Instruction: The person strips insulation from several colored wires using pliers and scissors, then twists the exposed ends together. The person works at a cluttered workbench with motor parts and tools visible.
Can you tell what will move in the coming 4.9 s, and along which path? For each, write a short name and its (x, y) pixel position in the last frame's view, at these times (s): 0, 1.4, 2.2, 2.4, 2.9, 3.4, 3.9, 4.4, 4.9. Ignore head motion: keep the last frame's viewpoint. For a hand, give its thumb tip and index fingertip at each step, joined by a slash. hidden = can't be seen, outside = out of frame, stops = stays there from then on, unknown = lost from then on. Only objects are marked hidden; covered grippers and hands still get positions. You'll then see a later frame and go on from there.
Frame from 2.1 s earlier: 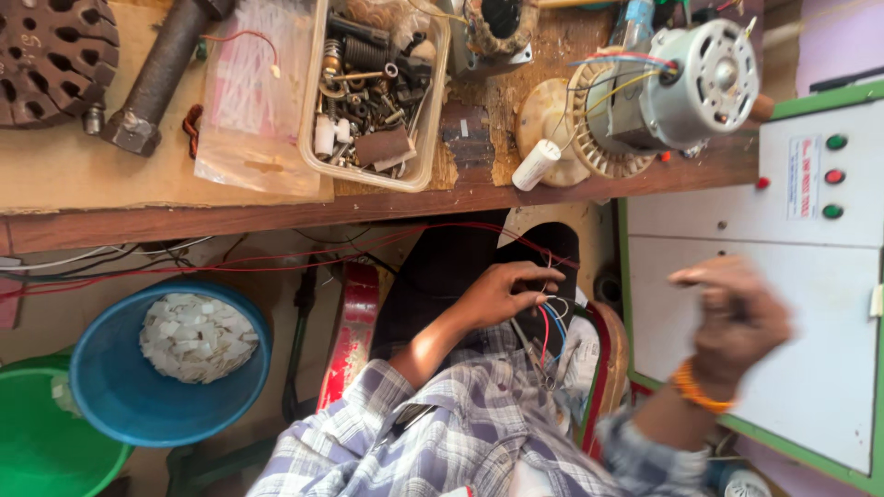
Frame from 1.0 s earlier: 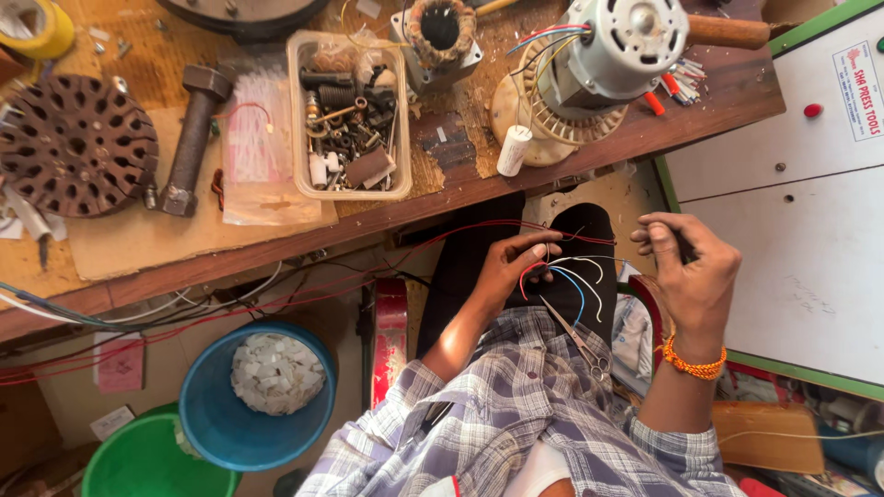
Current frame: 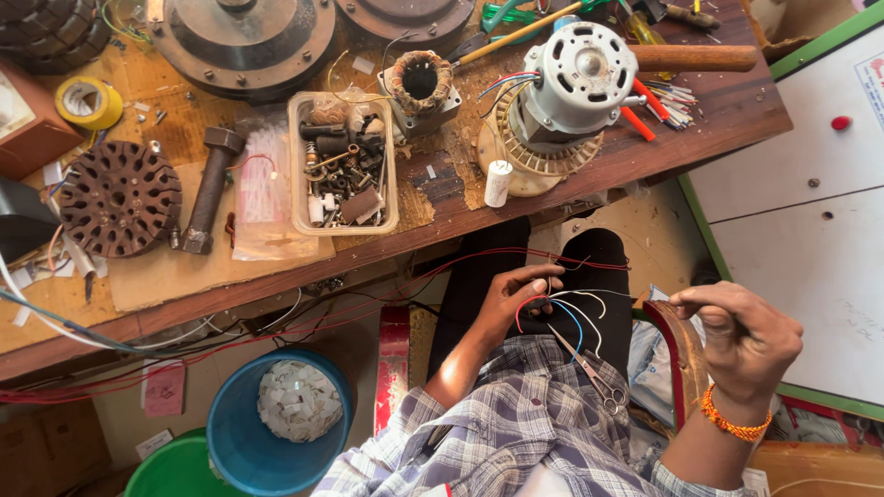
bundle of colored wires: (555, 301) (549, 307) (544, 308) (536, 305) (539, 306) (560, 311) (553, 293) (521, 290) (546, 307)
left hand: (542, 283)/(558, 270) (522, 283)/(548, 279) (534, 296)/(520, 276) (527, 294)/(517, 287) (526, 293)/(528, 280) (547, 317)/(553, 289) (544, 299)/(546, 273) (534, 294)/(530, 267) (541, 306)/(546, 297)
right hand: (720, 309)/(701, 299) outside (713, 279)/(700, 271) (655, 301)/(641, 295) (590, 299)/(580, 294) (576, 271)/(581, 264) (625, 294)/(611, 287) (615, 291)/(602, 292) (608, 299)/(573, 300)

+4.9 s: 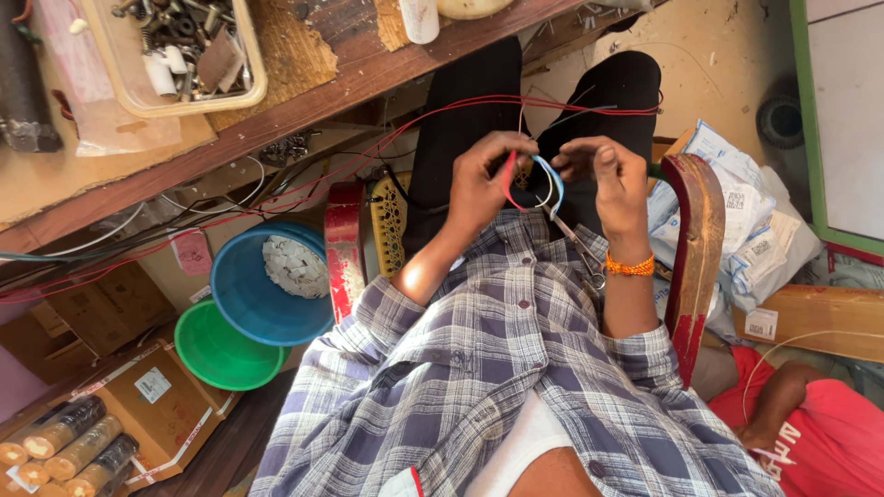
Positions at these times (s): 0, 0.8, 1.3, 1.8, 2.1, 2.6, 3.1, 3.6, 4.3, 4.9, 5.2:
bundle of colored wires: (529, 162) (536, 151) (526, 147) (520, 139) (530, 152) (552, 150) (543, 142) (542, 147) (514, 149) (520, 146) (510, 147)
left hand: (524, 161)/(530, 149) (545, 166)/(548, 119) (514, 161)/(522, 121) (510, 154)/(464, 85) (527, 166)/(477, 87) (540, 170)/(493, 96) (526, 156)/(541, 145) (531, 165)/(541, 144) (503, 157)/(508, 155) (512, 156)/(516, 150) (504, 152)/(509, 149)
right hand: (605, 150)/(567, 150) (569, 148)/(563, 139) (583, 147)/(576, 110) (593, 124)/(584, 118) (542, 168)/(537, 136) (609, 107)/(593, 125) (584, 117)/(575, 115) (600, 115)/(594, 121) (569, 108)/(561, 113) (550, 134)/(554, 129) (566, 150)/(556, 150)

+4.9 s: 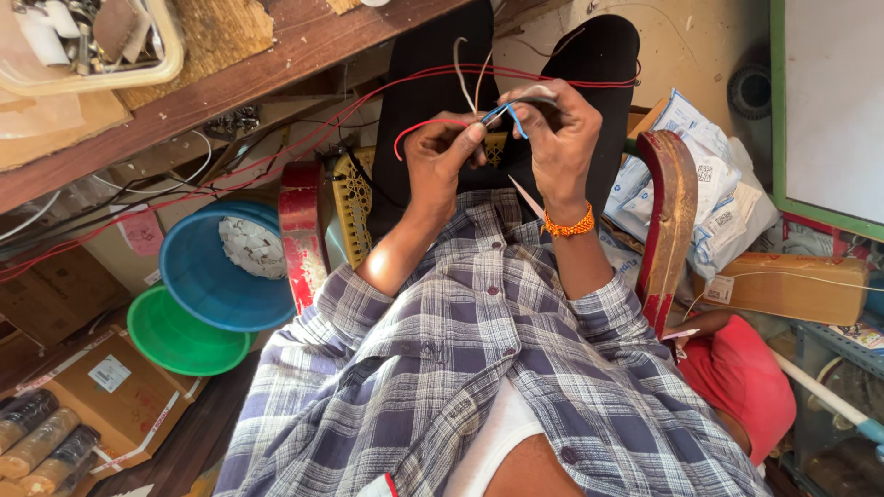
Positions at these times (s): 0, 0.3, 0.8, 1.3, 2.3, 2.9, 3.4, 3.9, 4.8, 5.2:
bundle of colored wires: (486, 117) (475, 118) (455, 108) (462, 111) (512, 120) (510, 119) (503, 115) stops
left hand: (478, 128)/(482, 122) (469, 124)/(475, 120) (440, 109)/(453, 110) (446, 115)/(460, 116) (495, 125)/(503, 125) (487, 120)/(502, 121) (477, 116)/(493, 120) (478, 116)/(493, 124) (478, 111)/(493, 121) (477, 105)/(492, 119)
right hand: (516, 105)/(521, 99) (533, 122)/(523, 122) (547, 132)/(540, 127) (522, 140)/(522, 109) (563, 97)/(551, 92) outside/(804, 5) outside outside outside outside

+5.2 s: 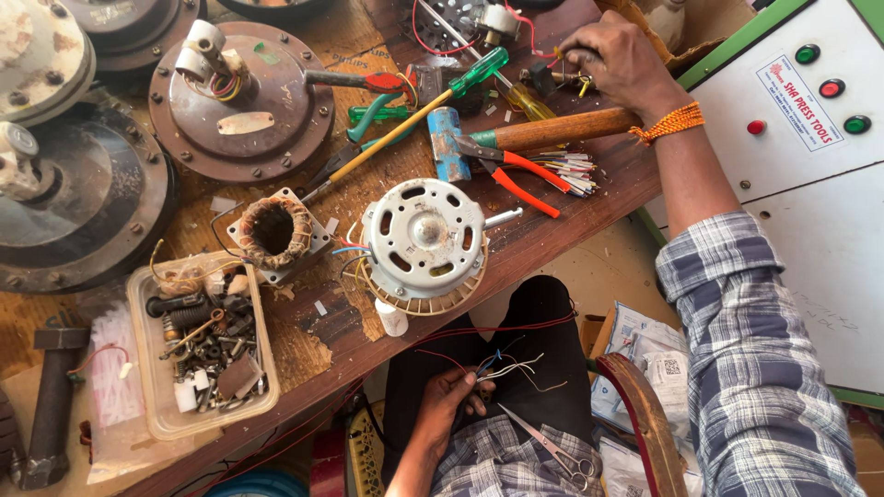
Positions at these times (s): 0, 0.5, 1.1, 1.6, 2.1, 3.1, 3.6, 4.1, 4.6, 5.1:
bundle of colored wires: (492, 371) (491, 369) (491, 369) (491, 372) (492, 371) (492, 368) (496, 372) (498, 389) (492, 390) (498, 399)
small black capacitor with leads: (541, 79) (547, 79) (552, 96) (550, 96) (550, 96) (610, 100) (600, 108) hidden hidden hidden
left hand: (472, 371)/(486, 376) (472, 371)/(484, 374) (472, 371)/(484, 374) (473, 375)/(483, 374) (473, 374)/(482, 372) (473, 372)/(483, 372) (476, 379)/(487, 377) (481, 398)/(490, 390) stops
right hand: (570, 56)/(569, 51) (578, 87)/(577, 71) (589, 70)/(592, 70) (615, 91)/(619, 97) (577, 113)/(574, 85) (621, 48)/(619, 62) (639, 62)/(635, 82) unknown

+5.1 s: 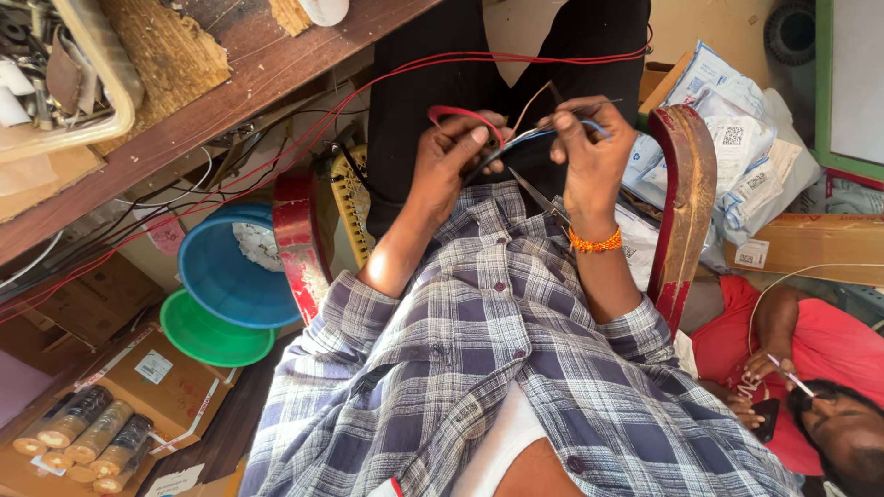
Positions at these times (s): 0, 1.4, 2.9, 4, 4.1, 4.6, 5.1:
bundle of colored wires: (511, 138) (503, 119) (526, 155) (529, 138) (537, 134) (531, 114) (520, 94)
left hand: (486, 133)/(499, 122) (486, 131)/(478, 103) (509, 156)/(518, 153) (524, 163)/(536, 114) (543, 148)/(552, 112) (531, 112)/(533, 125) (516, 98)/(525, 106)
right hand: (560, 108)/(562, 111) (562, 134)/(564, 123) (677, 99)/(665, 96) (559, 111)/(559, 120) (560, 108)/(560, 118) (558, 238)/(561, 232) (563, 258)/(575, 236)

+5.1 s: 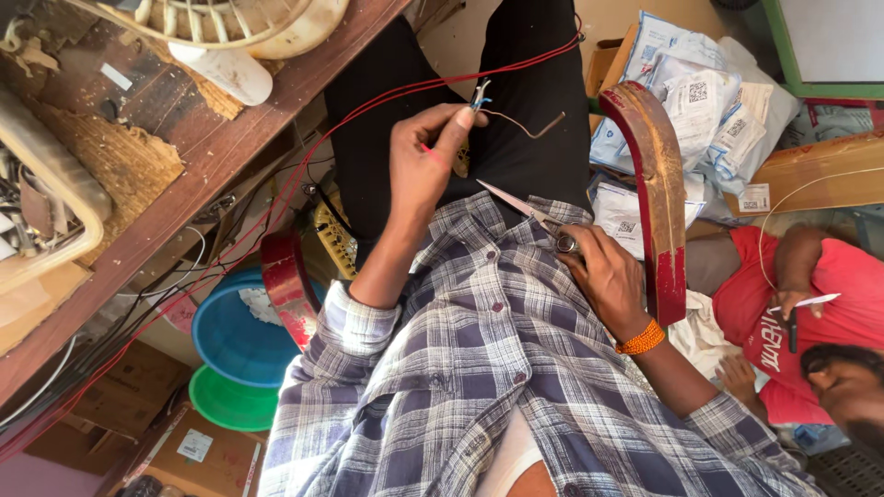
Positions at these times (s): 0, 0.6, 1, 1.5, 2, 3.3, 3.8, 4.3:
bundle of colored wires: (477, 108) (491, 114) (508, 152) (501, 161) (497, 158) (506, 149) (470, 93) (481, 149)
metal scissors: (539, 217) (592, 212) (534, 196) (527, 191) (605, 164) (562, 169) outside outside
left hand: (473, 113)/(484, 117) (485, 122)/(492, 126) (506, 154)/(507, 151) (507, 164)/(510, 171) (514, 170)/(506, 174) (518, 146)/(518, 147) (462, 86)/(468, 74) (470, 134)/(469, 127)
right hand: (561, 253)/(568, 229) (594, 249)/(579, 223) (533, 279)/(513, 215) (540, 258)/(524, 227) (540, 206)/(553, 156) (564, 233)/(570, 214) outside outside

